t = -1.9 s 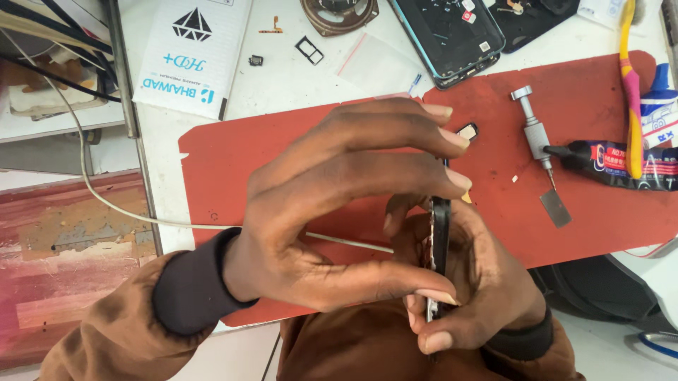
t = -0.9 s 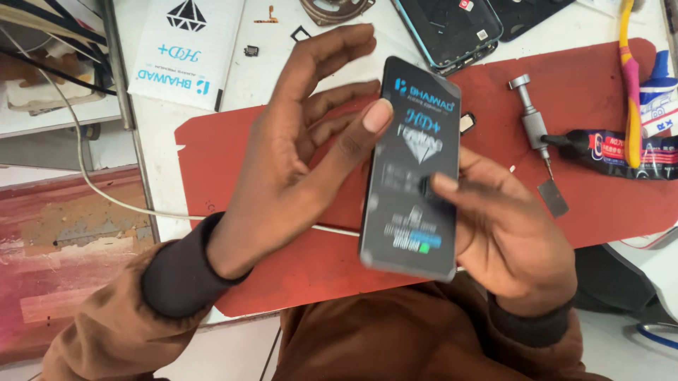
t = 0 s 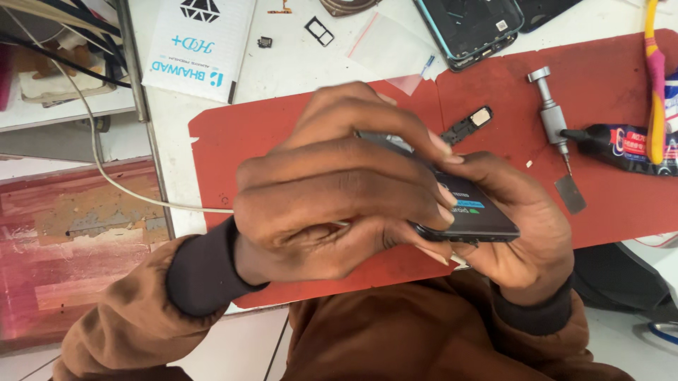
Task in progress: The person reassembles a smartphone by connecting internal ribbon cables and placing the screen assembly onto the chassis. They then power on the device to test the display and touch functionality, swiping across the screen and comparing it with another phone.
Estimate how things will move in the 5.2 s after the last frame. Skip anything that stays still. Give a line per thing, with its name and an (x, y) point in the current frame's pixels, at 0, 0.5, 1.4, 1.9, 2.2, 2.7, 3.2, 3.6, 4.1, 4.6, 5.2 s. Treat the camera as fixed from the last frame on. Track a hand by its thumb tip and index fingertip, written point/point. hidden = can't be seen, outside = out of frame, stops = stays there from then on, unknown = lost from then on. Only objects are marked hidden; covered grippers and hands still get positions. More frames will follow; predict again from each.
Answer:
smartphone with printed screen film: (436, 188) (434, 168) (428, 170) (429, 164) (425, 165) (422, 172) (431, 164) (429, 166) (429, 167) (426, 164) (475, 127)
left hand: (416, 223)/(430, 211) (438, 202)/(444, 184) (388, 175)/(416, 178) (354, 177)/(382, 161) (357, 179)/(392, 171) (394, 201)/(429, 212) (408, 197)/(435, 208) (436, 212)/(448, 209) (451, 225)/(459, 206) (430, 209)/(449, 212) (454, 225)/(429, 150)
right hand: (463, 156)/(427, 164) (471, 152)/(431, 172) (470, 154)/(433, 171) (493, 158)/(445, 162) (489, 152)/(462, 173) (484, 153)/(429, 167) (484, 155)/(422, 169) (472, 158)/(415, 164) (471, 154)/(411, 163) (474, 155)/(405, 165) (468, 177)/(447, 137)

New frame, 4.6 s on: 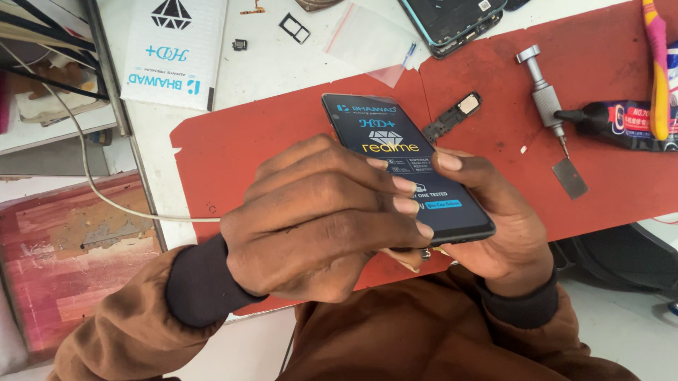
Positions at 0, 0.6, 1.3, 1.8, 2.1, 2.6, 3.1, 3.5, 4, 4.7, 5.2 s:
smartphone with printed screen film: (400, 169) (449, 126) (348, 121) (314, 127) (311, 130) (307, 128) stops
left hand: (403, 219)/(416, 225) (410, 245)/(377, 168) (319, 75)/(410, 74) (266, 71)/(359, 84) (243, 74)/(341, 73) (244, 66)/(344, 81) (243, 67)/(343, 76) (243, 65)/(346, 78) (238, 66)/(343, 78) (234, 64)/(348, 77) (237, 65)/(341, 73)
right hand: (454, 154)/(386, 169) (446, 180)/(424, 139) (416, 185)/(373, 136) (405, 176)/(397, 148) (419, 198)/(434, 154) (541, 173)/(547, 161) (500, 170)/(483, 164) (468, 178)/(487, 142) (468, 171)/(482, 144) (430, 185)/(468, 142) (444, 182)/(472, 143)

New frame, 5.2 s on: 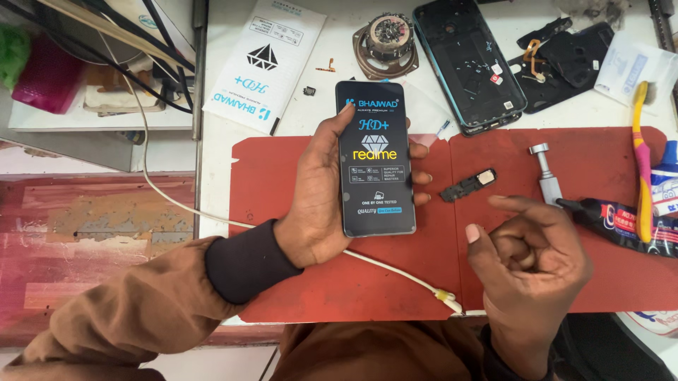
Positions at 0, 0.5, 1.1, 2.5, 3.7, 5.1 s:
left hand: (342, 108)/(409, 131) (341, 105)/(412, 130) (344, 107)/(415, 133) (351, 100)/(418, 135) (358, 99)/(426, 132) (356, 99)/(425, 137)
right hand: (469, 230)/(496, 203) (485, 231)/(499, 208) (476, 226)/(510, 196) (466, 235)/(480, 211) (512, 218)/(501, 208) (497, 219)/(506, 199)

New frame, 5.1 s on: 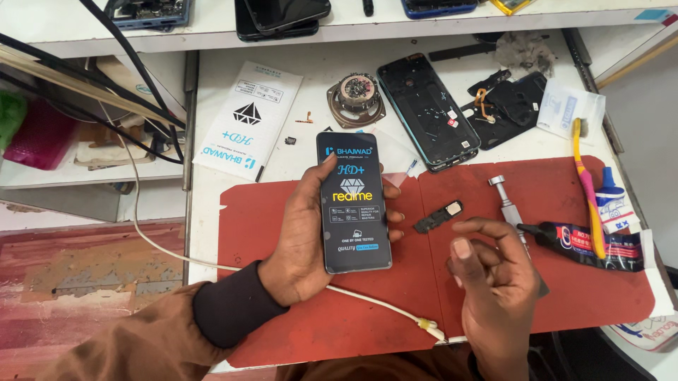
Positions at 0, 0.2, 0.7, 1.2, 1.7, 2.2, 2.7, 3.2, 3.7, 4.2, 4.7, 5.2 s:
right hand: (455, 247)/(461, 229) (451, 248)/(459, 229) (452, 250)/(459, 232) (442, 259)/(474, 245) (441, 257)/(467, 246) (447, 250)/(467, 245) (432, 260)/(457, 246) (435, 259)/(457, 243) (435, 257)/(447, 240) (464, 248)/(458, 234) (469, 234)/(453, 226) (452, 240)/(436, 232)

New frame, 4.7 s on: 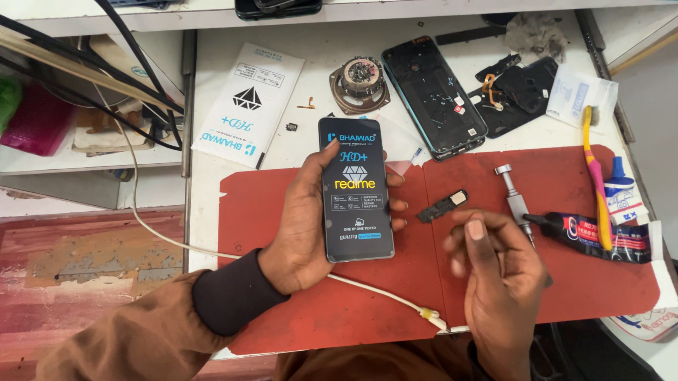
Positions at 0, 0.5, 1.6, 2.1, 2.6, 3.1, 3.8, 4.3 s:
smartphone with printed screen film: (356, 189) (355, 187) (356, 188) (356, 190) (371, 199) stops
left hand: (329, 143)/(387, 166) (329, 141)/(388, 165) (328, 142)/(386, 164) (330, 144)/(387, 162) (346, 146)/(407, 175) stops
right hand: (479, 222)/(461, 214) (460, 228)/(443, 220) (444, 250)/(456, 235) (442, 249)/(450, 230) (441, 242)/(453, 222) (426, 248)/(452, 208) (413, 270)/(412, 197) (415, 272)/(406, 200)

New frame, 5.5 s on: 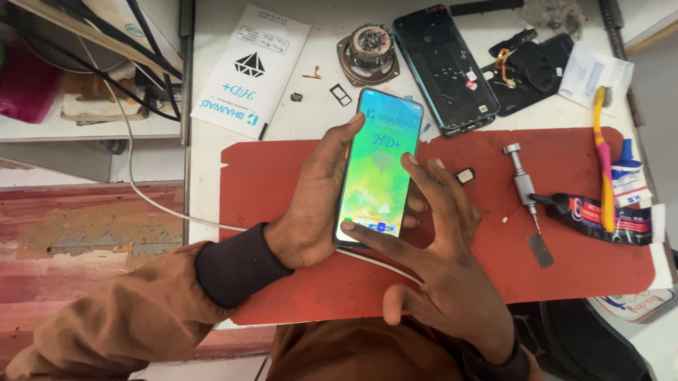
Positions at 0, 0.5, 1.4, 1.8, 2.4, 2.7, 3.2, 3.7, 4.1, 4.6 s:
smartphone with printed screen film: (379, 170) (384, 170) (380, 171) (377, 171) (375, 172) (375, 172) (381, 174) (395, 185) (392, 184) (387, 171)
left hand: (352, 116)/(410, 147) (350, 116)/(410, 140) (345, 121)/(412, 138) (343, 121)/(403, 140) (344, 121)/(404, 146) (346, 125)/(404, 142) (350, 122)/(412, 139) (355, 122)/(437, 169) (352, 120)/(433, 161) (350, 117)/(427, 142)
right hand: (374, 312)/(353, 234) (396, 309)/(351, 242) (415, 287)/(370, 218) (399, 296)/(357, 231) (396, 297)/(353, 238) (395, 280)/(355, 218) (384, 241)/(361, 209) (426, 182)/(406, 150) (442, 183)/(421, 145) (443, 206)/(428, 149)

